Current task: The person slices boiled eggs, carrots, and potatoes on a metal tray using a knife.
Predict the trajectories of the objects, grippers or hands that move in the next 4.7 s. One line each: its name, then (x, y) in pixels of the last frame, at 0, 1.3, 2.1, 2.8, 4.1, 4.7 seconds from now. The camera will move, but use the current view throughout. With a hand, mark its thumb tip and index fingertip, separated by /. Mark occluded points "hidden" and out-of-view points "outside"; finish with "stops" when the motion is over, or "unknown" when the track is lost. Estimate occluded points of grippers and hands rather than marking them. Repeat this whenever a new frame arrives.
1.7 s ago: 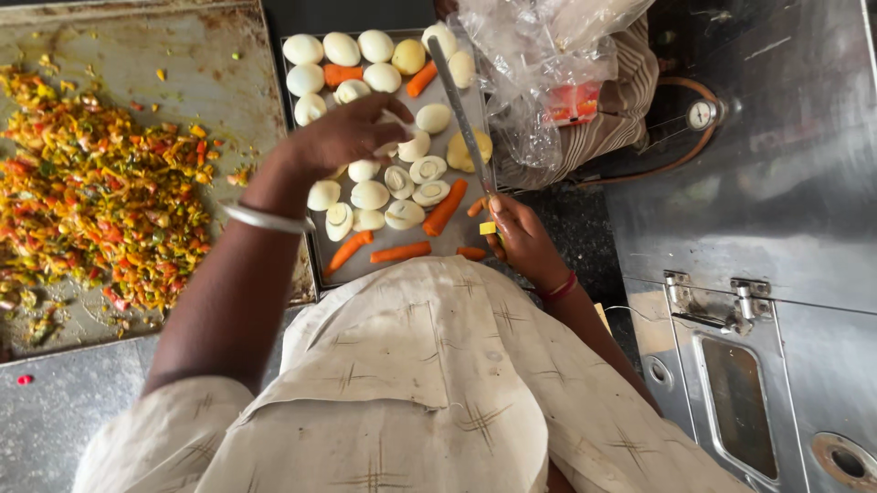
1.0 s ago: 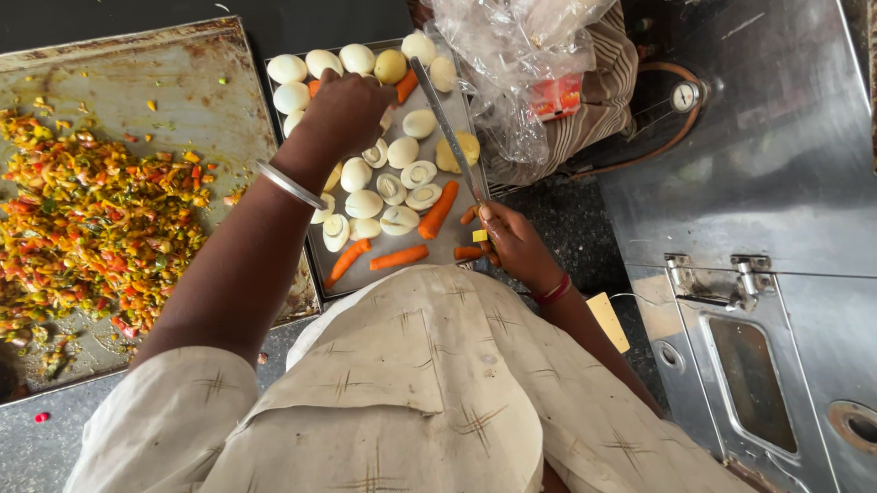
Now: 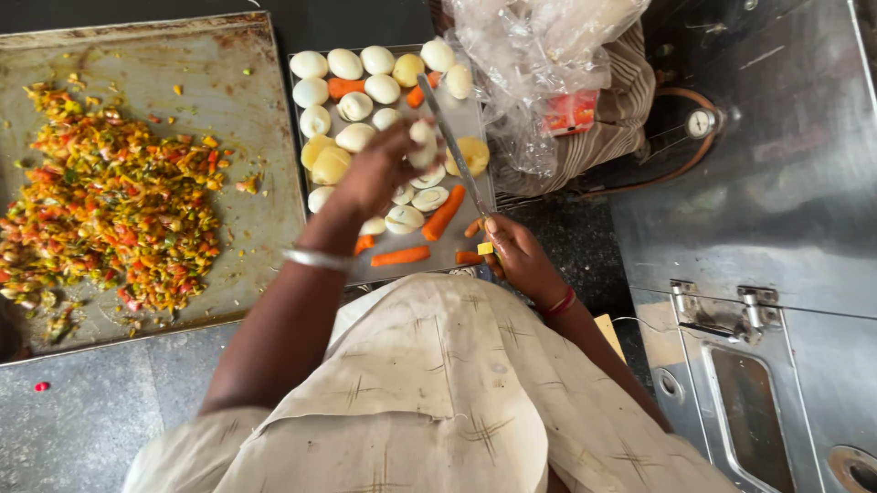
long knife with yellow handle: (458, 159) (503, 138) (523, 122) (529, 131) (438, 143) (436, 163)
peeled boiled egg: (459, 81) (459, 81) (459, 81) (464, 86) (432, 177) (426, 171)
peeled boiled egg: (422, 136) (430, 144) (447, 131) stops
left hand: (417, 145)/(430, 124) (432, 163)/(439, 126) (459, 96)/(476, 50) (455, 103)/(473, 73) (425, 172)/(441, 156) (414, 163)/(433, 147)
right hand: (488, 221)/(470, 238) (517, 192)/(490, 211) (531, 183)/(500, 197) (536, 188)/(506, 203) (467, 212)/(442, 213) (469, 228)/(446, 235)

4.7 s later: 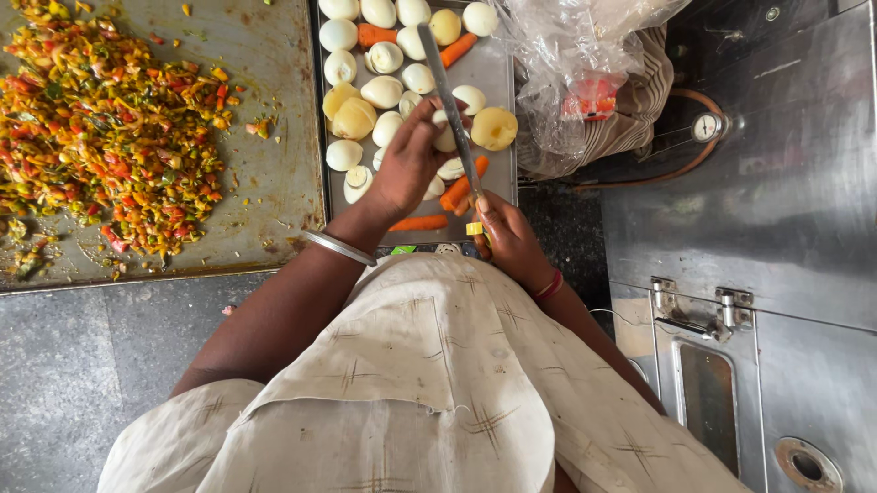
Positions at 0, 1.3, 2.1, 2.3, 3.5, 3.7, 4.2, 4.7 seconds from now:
long knife with yellow handle: (456, 126) (434, 146) (437, 149) (440, 152) (435, 149) stops
peeled boiled egg: (447, 131) (417, 123) (421, 128) (423, 128) (420, 126) (416, 124) stops
left hand: (434, 121)/(456, 108) (424, 109)/(430, 90) (423, 116)/(433, 97) (426, 116)/(437, 94) (424, 114)/(433, 97) (420, 110)/(430, 96) (414, 110)/(424, 96) (414, 114)/(423, 103)
right hand: (483, 199)/(457, 205) (472, 205)/(458, 222) (475, 206)/(460, 225) (476, 208)/(461, 226) (474, 204)/(461, 218) stops

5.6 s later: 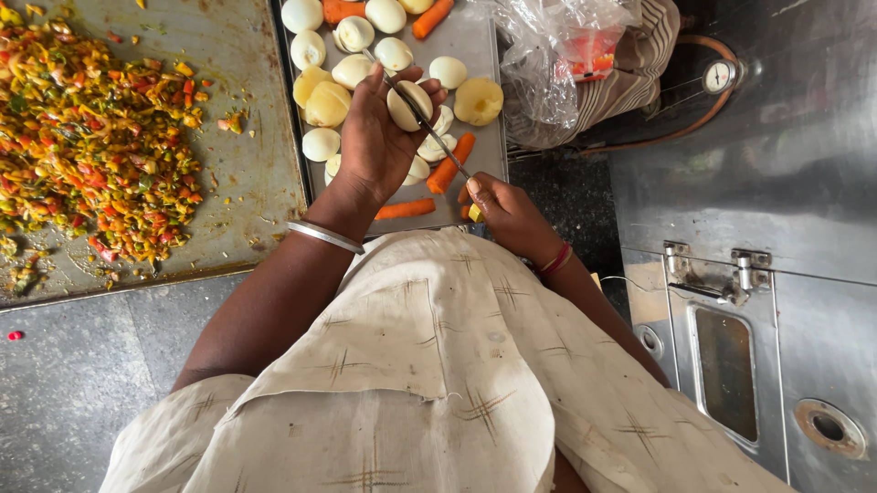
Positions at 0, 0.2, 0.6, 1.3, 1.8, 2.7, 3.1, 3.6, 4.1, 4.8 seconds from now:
long knife with yellow handle: (429, 130) (430, 130) (425, 138) (422, 137) (422, 136) (478, 104) (506, 97) (524, 86) stops
peeled boiled egg: (408, 105) (411, 106) (405, 115) (400, 113) (399, 118) (415, 125) (437, 80) (471, 28) (476, 48) (476, 48)
left hand: (371, 68)/(417, 73) (383, 91)/(419, 74) (385, 112)/(412, 83) (372, 115)/(403, 80) (373, 111)/(400, 84) (403, 98)/(425, 98) (451, 99)/(448, 45) (484, 53)/(473, 9) outside outside
right hand: (471, 185)/(466, 204) (471, 186)/(466, 204) (467, 191)/(459, 210) (468, 186)/(455, 208) (471, 186)/(456, 212) (513, 163)/(487, 187) (530, 164)/(505, 178) (541, 149)/(515, 163) stops

